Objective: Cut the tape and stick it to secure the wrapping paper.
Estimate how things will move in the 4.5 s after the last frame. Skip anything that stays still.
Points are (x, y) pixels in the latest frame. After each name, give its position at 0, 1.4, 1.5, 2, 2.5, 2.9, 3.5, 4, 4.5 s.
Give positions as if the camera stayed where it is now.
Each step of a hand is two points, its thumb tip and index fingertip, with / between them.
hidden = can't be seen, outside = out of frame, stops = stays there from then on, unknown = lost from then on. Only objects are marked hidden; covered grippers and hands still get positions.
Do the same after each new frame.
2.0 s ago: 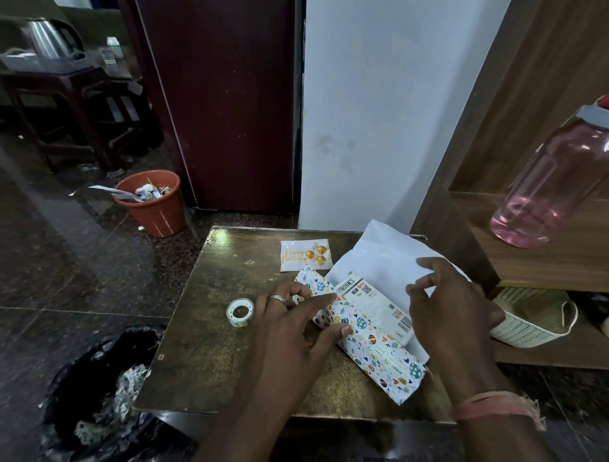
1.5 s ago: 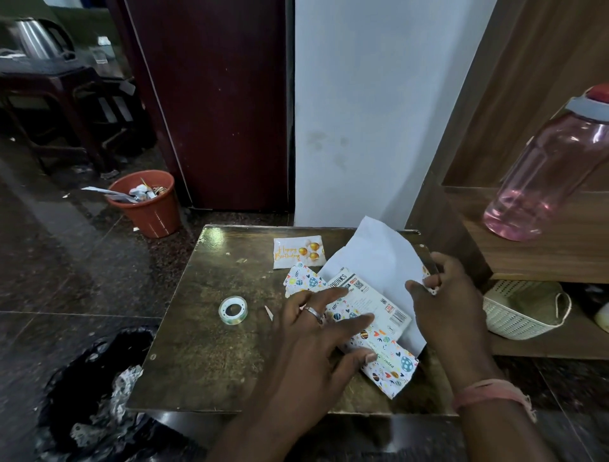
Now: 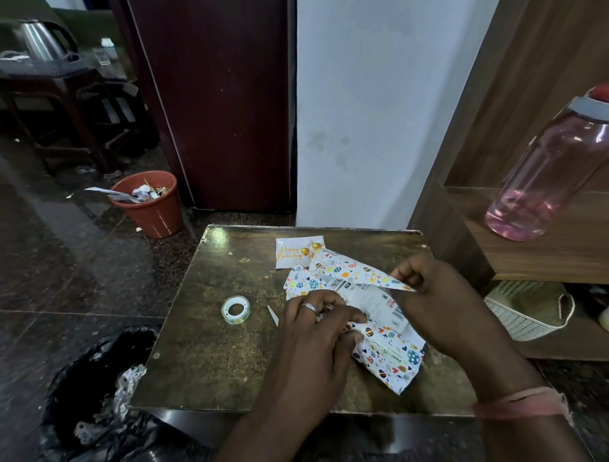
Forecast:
patterned wrapping paper: (369, 305) (338, 300) (335, 296) (336, 290) (314, 282) (305, 288) (324, 280) (314, 277) (304, 279)
left hand: (355, 333)/(364, 317) (339, 307)/(296, 261) (332, 299)/(295, 261) (332, 283)/(288, 262) (339, 297)/(327, 270) (339, 297)/(326, 270) (339, 301)/(312, 264) (357, 322)/(327, 284) (329, 318)/(302, 302)
right hand: (386, 291)/(389, 287) (339, 352)/(350, 288) (336, 332)/(351, 283) (349, 289)/(350, 265) (337, 281)/(329, 270) (335, 279)/(348, 290) (357, 279)/(346, 262) (360, 279)/(350, 277) (341, 295)/(331, 290)

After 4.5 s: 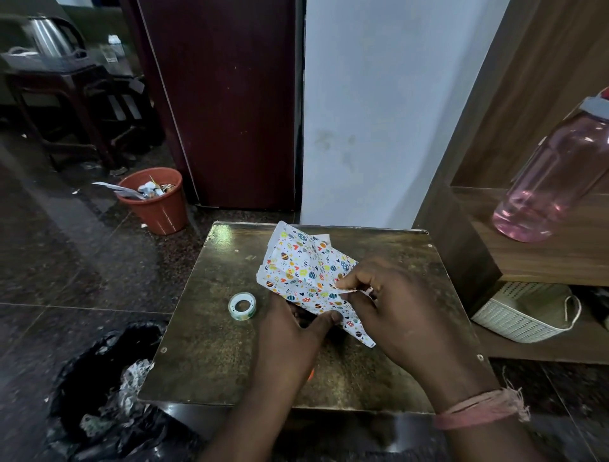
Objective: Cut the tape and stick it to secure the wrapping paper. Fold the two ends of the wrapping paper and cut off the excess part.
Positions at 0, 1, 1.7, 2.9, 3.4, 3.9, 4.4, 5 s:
patterned wrapping paper: (312, 276) (326, 279) (342, 292) (371, 283) (371, 283) (371, 283) (371, 283) (367, 297)
roll of clear tape: (243, 306) (243, 306) (243, 306) (250, 310) (248, 309) (246, 309) (247, 322) (246, 323)
orange-handled scissors: (311, 373) (311, 373) (311, 373) (311, 373) (311, 373) (257, 344) (242, 361) (242, 361)
left hand: (335, 316)/(309, 299) (285, 316)/(284, 273) (242, 301)/(238, 270) (267, 317)/(268, 298) (290, 317)/(264, 295) (268, 303)/(260, 287) (229, 327)/(234, 316) (279, 336)/(261, 297)
right hand: (348, 293)/(339, 288) (366, 311)/(372, 296) (372, 319)/(362, 305) (311, 322)/(304, 316) (310, 318)/(305, 314) (340, 330)/(309, 309) (325, 324)/(309, 286) (319, 335)/(337, 260)

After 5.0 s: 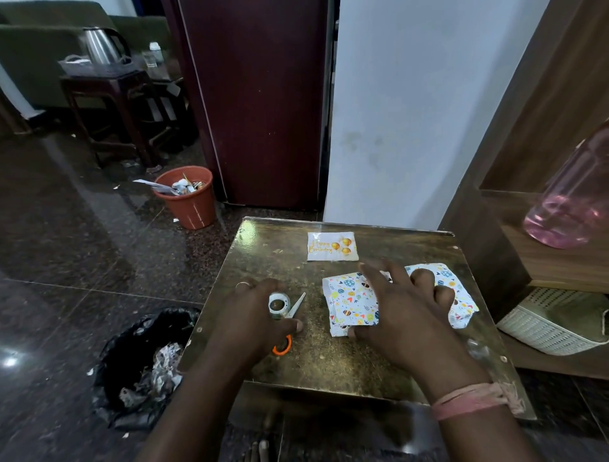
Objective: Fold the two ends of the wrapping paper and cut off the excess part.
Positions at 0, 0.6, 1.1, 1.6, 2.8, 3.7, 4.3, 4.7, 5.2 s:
patterned wrapping paper: (390, 291) (377, 293) (391, 293) stops
roll of clear tape: (278, 305) (276, 297) (316, 275) (319, 279) (303, 293) (299, 305) (236, 278) (241, 279) (246, 277)
orange-handled scissors: (286, 329) (286, 329) (286, 329) (286, 329) hidden hidden (269, 321) (275, 327) (275, 319)
left hand: (304, 324)/(287, 287) (293, 309)/(277, 265) (317, 299)/(312, 247) (321, 304)/(321, 257) (331, 302)/(329, 297) (321, 304)/(338, 270) (254, 262)/(270, 240) (263, 265)/(280, 245) (270, 267)/(288, 241)
right hand: (342, 325)/(361, 255) (325, 341)/(341, 251) (334, 274)/(329, 253) (334, 277)/(331, 280) (338, 275)/(335, 281) (339, 264)/(341, 263) (262, 354)/(256, 336) (290, 340)/(282, 320) (274, 335)/(289, 353)

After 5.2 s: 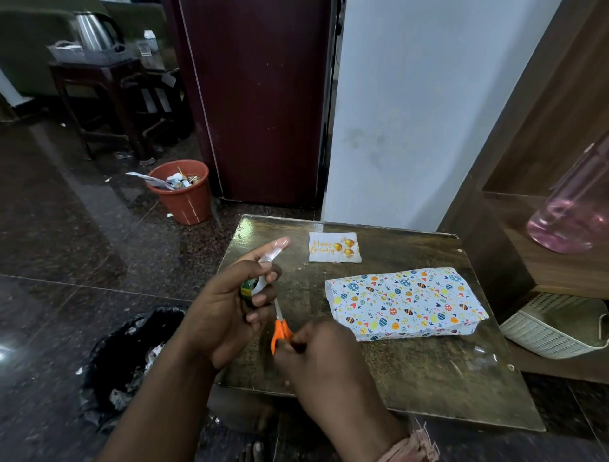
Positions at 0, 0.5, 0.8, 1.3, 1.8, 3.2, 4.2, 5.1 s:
orange-handled scissors: (281, 329) (277, 305) (278, 307) (284, 306) (287, 314) (291, 306) (286, 326) (284, 331)
left hand: (274, 271)/(292, 243) (262, 264)/(286, 239) (266, 265)/(289, 240) (264, 265)/(290, 243) (269, 269)/(297, 257) (277, 276)/(305, 269) (266, 267)/(295, 253) (270, 269)/(299, 253)
right hand: (276, 341)/(292, 361) (278, 312)/(276, 330) (273, 316)/(274, 331) (264, 324)/(274, 340) (266, 340)/(276, 352) (276, 329)/(289, 341) (283, 331)/(291, 349) (290, 343)/(292, 351)

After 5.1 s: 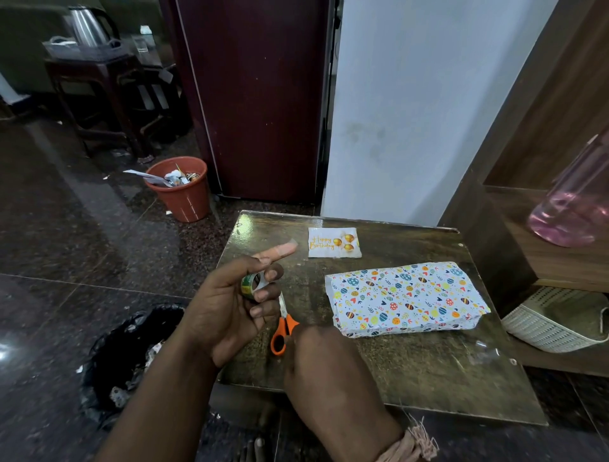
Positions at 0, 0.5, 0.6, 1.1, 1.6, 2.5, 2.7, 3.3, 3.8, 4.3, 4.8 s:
roll of clear tape: (252, 283) (253, 283) (258, 289) (278, 310) (284, 324) (295, 286) (296, 286) (297, 295) (296, 297) (292, 291) (304, 281)
orange-handled scissors: (284, 327) (291, 339) stops
left hand: (269, 264)/(298, 249) (273, 267)/(300, 249) (282, 276)/(307, 251) (301, 299)/(323, 266) (314, 316)/(333, 278) (313, 285)/(325, 244) (311, 282)/(322, 241) (315, 298)/(329, 244) (316, 297)/(334, 256) (302, 282)/(318, 246) (300, 263)/(318, 248)
right hand: (290, 340)/(292, 348) (285, 301)/(291, 319) (297, 286)/(295, 290) (303, 285)/(295, 285) (309, 296)/(302, 304) (318, 274)/(307, 293) (314, 275)/(309, 280) (327, 268)/(322, 249) (322, 283)/(313, 272) (294, 301)/(290, 266) (298, 296)/(306, 266)

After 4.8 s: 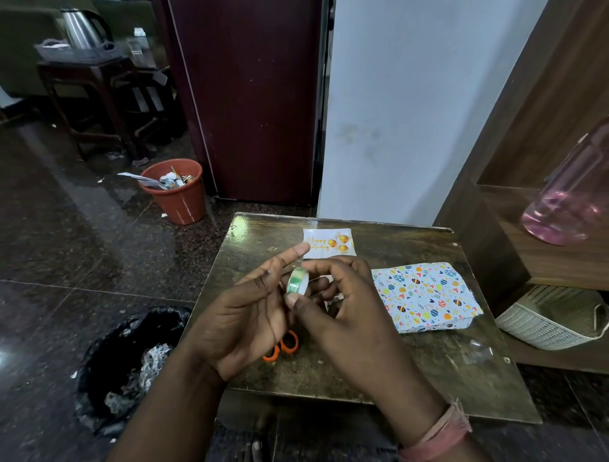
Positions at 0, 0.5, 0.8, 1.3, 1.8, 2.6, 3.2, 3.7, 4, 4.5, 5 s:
patterned wrapping paper: (411, 297) (411, 297) (385, 302) (365, 295) (353, 295) (353, 297) (353, 297) (356, 299) (356, 297) (346, 301) (354, 299)
roll of clear tape: (297, 283) (392, 261) (418, 263) (413, 263) (409, 263) (406, 257) (408, 258) (445, 299) hidden hidden hidden
left hand: (292, 265)/(312, 249) (308, 284)/(303, 261) (314, 293)/(311, 265) (314, 298)/(312, 270) (298, 282)/(289, 257) (300, 289)/(286, 248) (304, 279)/(285, 241) (303, 292)/(290, 247) (300, 288)/(288, 245) (285, 273)/(282, 239) (315, 309)/(278, 228)
right hand: (291, 298)/(299, 269) (384, 260)/(399, 261) (410, 258)/(425, 264) (404, 256)/(408, 265) (398, 253)/(395, 265) (398, 264)/(405, 242) (399, 262)/(406, 243) (433, 301)/(442, 293) (412, 264)/(421, 246) (379, 282)/(376, 271) (384, 270)/(386, 276)

